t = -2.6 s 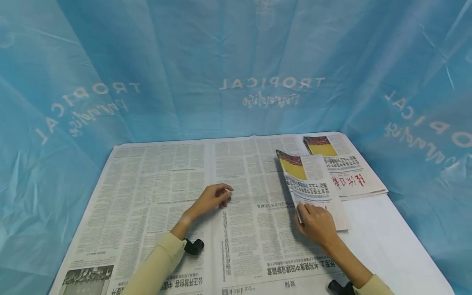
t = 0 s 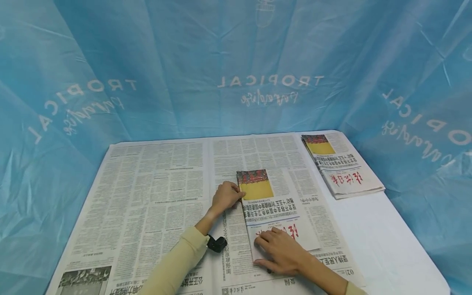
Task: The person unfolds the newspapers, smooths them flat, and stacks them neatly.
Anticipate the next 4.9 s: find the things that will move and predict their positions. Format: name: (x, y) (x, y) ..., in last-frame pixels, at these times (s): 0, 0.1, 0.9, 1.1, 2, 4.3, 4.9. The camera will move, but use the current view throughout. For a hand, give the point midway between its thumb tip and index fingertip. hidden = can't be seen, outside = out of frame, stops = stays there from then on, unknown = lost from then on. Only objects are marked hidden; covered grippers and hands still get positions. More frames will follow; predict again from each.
newspaper with red masthead and yellow photo: (275, 210) (274, 211) (247, 209) (243, 210) (243, 209) (246, 210) (249, 213)
left hand: (244, 196) (243, 195) (222, 192) (218, 191) (223, 171) (213, 173) (215, 170)
right hand: (255, 252) (256, 247) (268, 232) (273, 231) (274, 232) unknown

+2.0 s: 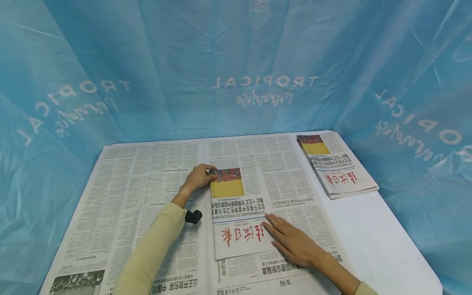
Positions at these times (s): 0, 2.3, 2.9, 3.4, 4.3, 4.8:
newspaper with red masthead and yellow photo: (239, 210) (242, 211) (244, 213) (245, 214) (233, 219) (227, 221)
left hand: (218, 172) (208, 174) (210, 172) (213, 178) (194, 194) (179, 192)

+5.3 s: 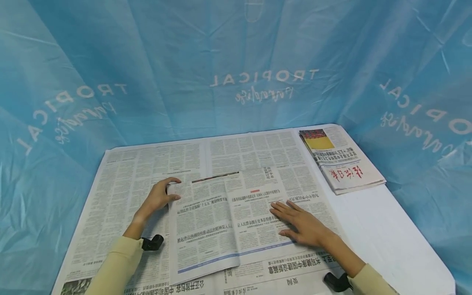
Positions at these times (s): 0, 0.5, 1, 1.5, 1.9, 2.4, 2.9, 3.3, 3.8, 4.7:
newspaper with red masthead and yellow photo: (232, 220) (232, 218) (233, 217) (233, 216) (233, 217) (233, 218) (233, 218) (232, 218) (230, 219) (229, 205)
left hand: (181, 189) (182, 185) (190, 208) (186, 229) (184, 228) (184, 223) (183, 221) (179, 216) (172, 220) (170, 194)
right hand: (276, 221) (277, 222) (277, 222) (277, 222) (281, 217) (284, 214) (276, 212) (276, 212) (280, 206) (287, 180)

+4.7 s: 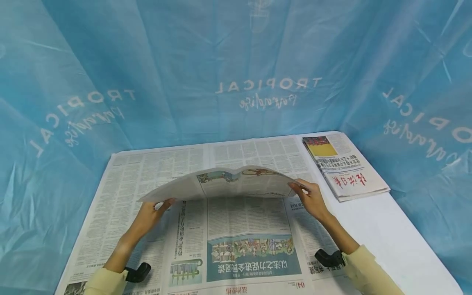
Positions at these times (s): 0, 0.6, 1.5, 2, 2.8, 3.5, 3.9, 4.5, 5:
left hand: (174, 197) (176, 196) (179, 201) (179, 200) (177, 208) stops
right hand: (290, 185) (287, 186) (283, 194) (286, 196) (286, 195) (285, 196) (287, 202) (294, 223) (294, 225)

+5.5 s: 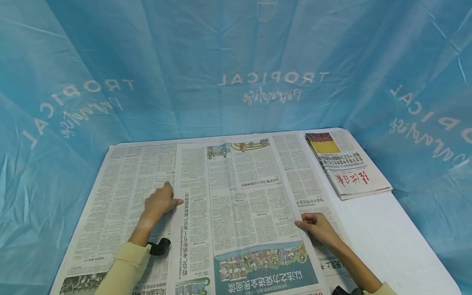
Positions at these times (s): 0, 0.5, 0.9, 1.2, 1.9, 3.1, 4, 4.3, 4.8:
newspaper with red masthead and yellow photo: (232, 202) (232, 203) (231, 203) (231, 203) (231, 203) (233, 204) (241, 209) (235, 209) (232, 210)
left hand: (179, 200) (223, 194) (258, 186) (275, 182) (284, 185) (274, 184) (235, 186) (213, 189) (190, 195)
right hand: (296, 224) (296, 224) (296, 225) (295, 226) (296, 227) (297, 218) (297, 218) (297, 219) (292, 206)

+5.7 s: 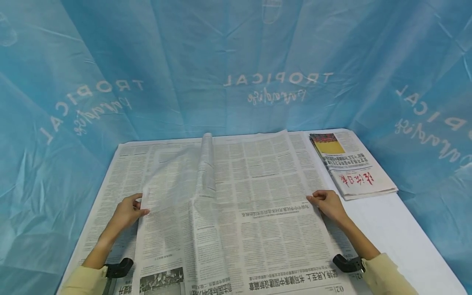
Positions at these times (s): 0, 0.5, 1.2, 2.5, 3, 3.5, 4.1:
left hand: (146, 203) (127, 202) (106, 202) (100, 206) (101, 206) (102, 204) (170, 191)
right hand: (310, 199) (321, 195) (334, 192) (332, 191) (333, 192) (332, 192) (309, 197)

